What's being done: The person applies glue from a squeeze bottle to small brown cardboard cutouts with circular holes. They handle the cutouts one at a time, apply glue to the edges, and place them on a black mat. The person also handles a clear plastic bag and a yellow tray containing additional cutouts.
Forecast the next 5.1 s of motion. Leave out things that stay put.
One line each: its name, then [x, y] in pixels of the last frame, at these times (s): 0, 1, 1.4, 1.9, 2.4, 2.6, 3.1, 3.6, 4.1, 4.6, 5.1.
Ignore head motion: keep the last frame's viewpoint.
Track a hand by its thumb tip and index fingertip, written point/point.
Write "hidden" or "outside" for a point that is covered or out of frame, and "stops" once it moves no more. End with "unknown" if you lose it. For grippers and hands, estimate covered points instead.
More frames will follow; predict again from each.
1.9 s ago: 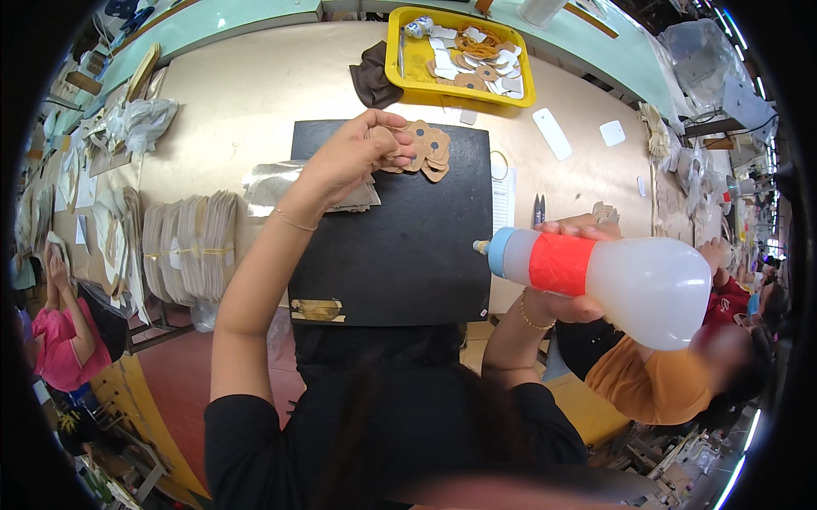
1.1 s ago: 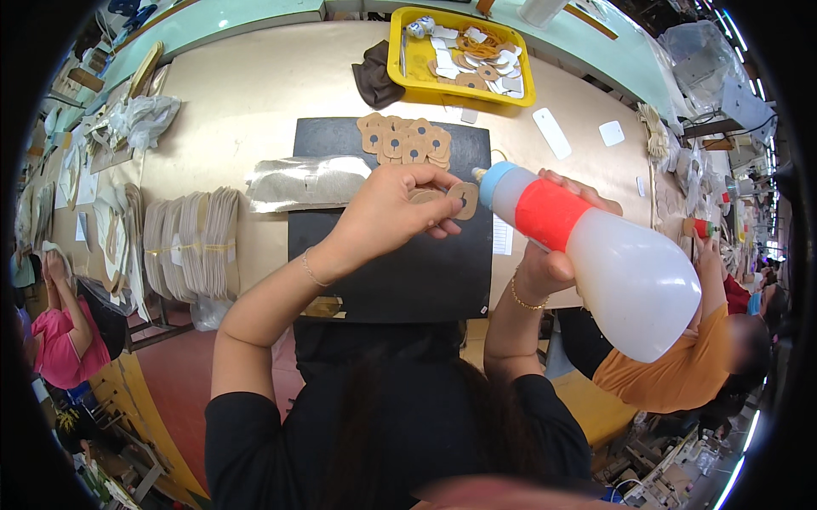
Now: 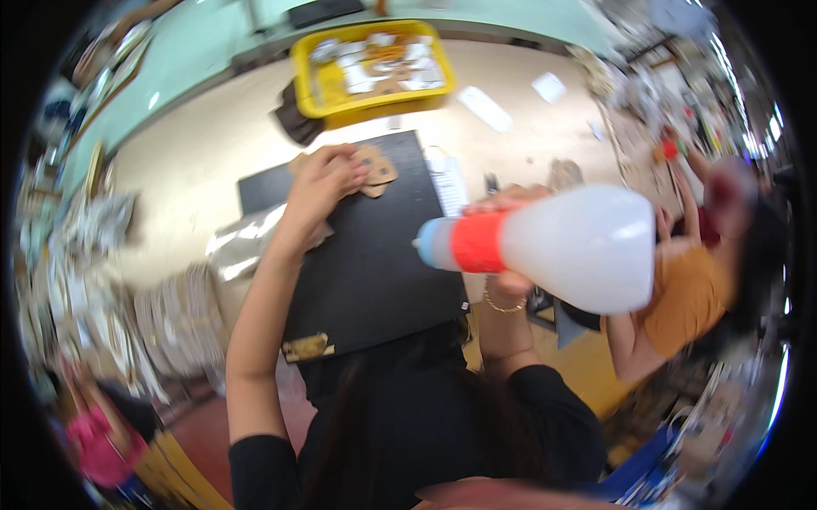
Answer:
translucent glue squeeze bottle with red band and blue cap: [536, 246] [483, 227] [521, 229] [544, 235] [556, 239] [545, 245] [546, 245] [547, 237] [536, 233] [533, 243] [534, 241]
small stack of brown cardboard cutouts: [345, 212] [334, 212] [338, 219] [367, 231] [367, 229] [370, 227] [359, 210] [349, 194] [370, 227] [367, 217] [355, 213]
brown cardboard cutout with round hole: hidden [370, 213] [377, 220] [405, 231] [405, 231] [406, 224] [396, 218] hidden hidden hidden hidden
brown cardboard cutout with round hole: hidden hidden hidden hidden hidden hidden hidden [369, 197] [398, 222] [396, 210] [385, 201]
left hand: [355, 164]/[356, 153] [367, 210]/[365, 205] [375, 216]/[376, 211] [403, 227]/[404, 225] [405, 227]/[406, 225] [404, 222]/[401, 220] [396, 215]/[390, 216] [368, 195]/[368, 178] [403, 223]/[404, 217] [395, 204]/[398, 210] [382, 201]/[377, 191]
right hand: [496, 301]/[495, 199] [396, 284]/[426, 208] [433, 281]/[458, 195] [513, 281]/[519, 171] [529, 293]/[527, 182] [521, 306]/[515, 194] [546, 308]/[512, 201] [537, 301]/[524, 187] [500, 290]/[508, 171] [507, 299]/[512, 189] [520, 304]/[507, 196]

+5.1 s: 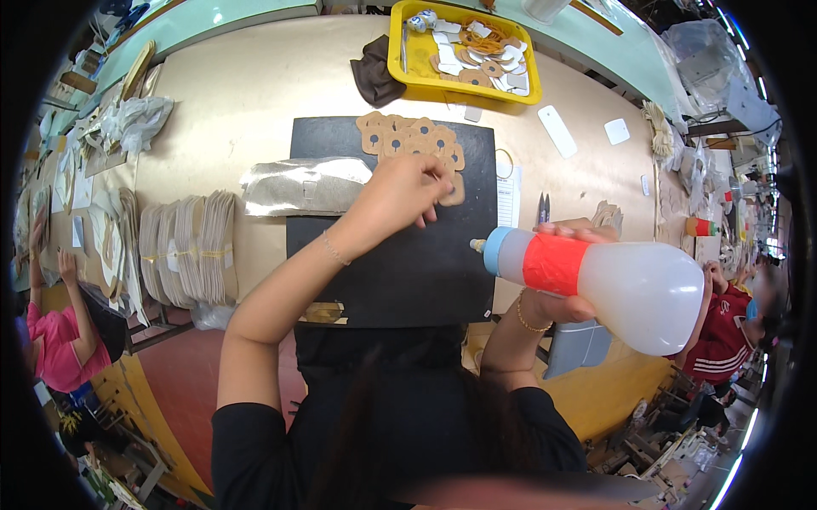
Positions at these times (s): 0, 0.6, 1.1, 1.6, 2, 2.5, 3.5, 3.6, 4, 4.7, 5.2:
translucent glue squeeze bottle with red band and blue cap: [596, 277] [609, 277] [609, 276] [601, 276] [613, 291] [604, 289] [618, 293] [618, 290] [599, 281] [591, 290] [600, 292]
small stack of brown cardboard cutouts: [421, 191] [407, 183] hidden hidden hidden hidden [406, 195] [410, 198] [424, 208] [423, 204] [420, 194]
brown cardboard cutout with round hole: hidden [447, 188] [468, 208] [469, 226] [469, 215] [470, 213] hidden hidden hidden hidden hidden
brown cardboard cutout with round hole: hidden hidden hidden hidden hidden hidden [443, 207] [447, 206] [460, 212] [464, 210] [459, 204]
left hand: [448, 187]/[442, 176] [447, 188]/[444, 176] [469, 210]/[466, 217] [474, 230]/[450, 243] [472, 217]/[446, 240] [466, 216]/[445, 230] [446, 206]/[437, 188] [450, 208]/[442, 198] [463, 211]/[461, 202] [461, 210]/[452, 204] [452, 206]/[443, 202]
right hand: [570, 331]/[580, 226] [585, 330]/[599, 221] [575, 339]/[608, 223] [566, 336]/[596, 213] [593, 365]/[609, 236] [584, 353]/[589, 231] [600, 369]/[612, 238] [600, 363]/[617, 235] [552, 333]/[600, 220] [551, 350]/[587, 228] [571, 358]/[586, 236]

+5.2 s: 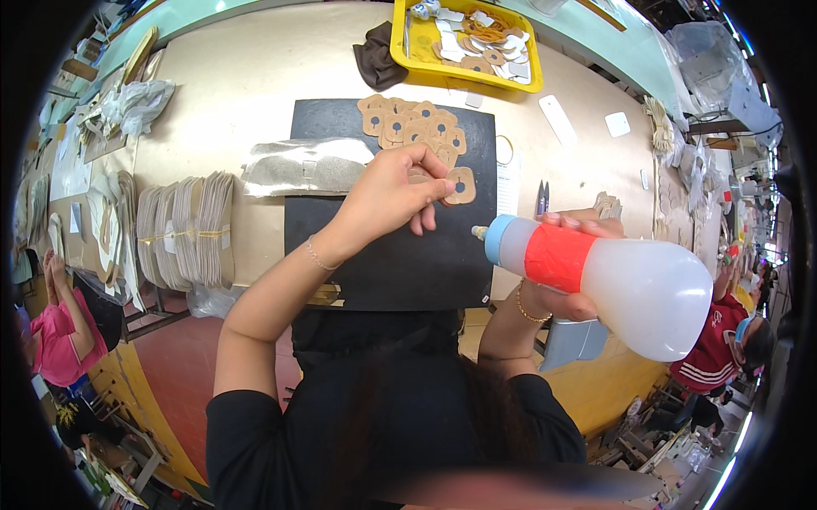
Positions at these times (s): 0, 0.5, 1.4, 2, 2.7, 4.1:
translucent glue squeeze bottle with red band and blue cap: [601, 273] [605, 270] [591, 258] [588, 283] [603, 277] [585, 267]
small stack of brown cardboard cutouts: [420, 175] [376, 122] [420, 198] [414, 196] hidden hidden
brown cardboard cutout with round hole: [460, 185] [439, 158] [439, 158] hidden hidden hidden
brown cardboard cutout with round hole: hidden hidden [456, 196] [459, 196] [437, 163] hidden
brown cardboard cutout with round hole: hidden hidden hidden hidden [379, 140] [459, 189]
left hand: [452, 187]/[443, 183] [401, 117]/[393, 94] [460, 197]/[459, 184] [453, 194]/[450, 188] [400, 140]/[384, 118] [452, 189]/[445, 180]
right hand: [572, 340]/[587, 217] [583, 333]/[593, 216] [542, 307]/[593, 197] [555, 344]/[583, 223] [582, 344]/[597, 220] [550, 327]/[575, 206]

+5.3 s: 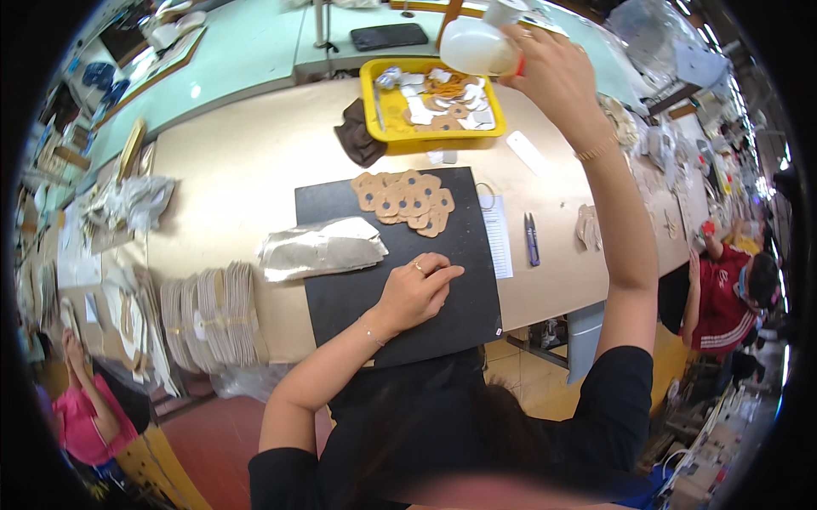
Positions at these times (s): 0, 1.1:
translucent glue squeeze bottle with red band and blue cap: [485, 48] [406, 58]
right hand: [511, 76]/[508, 32] [390, 97]/[378, 81]

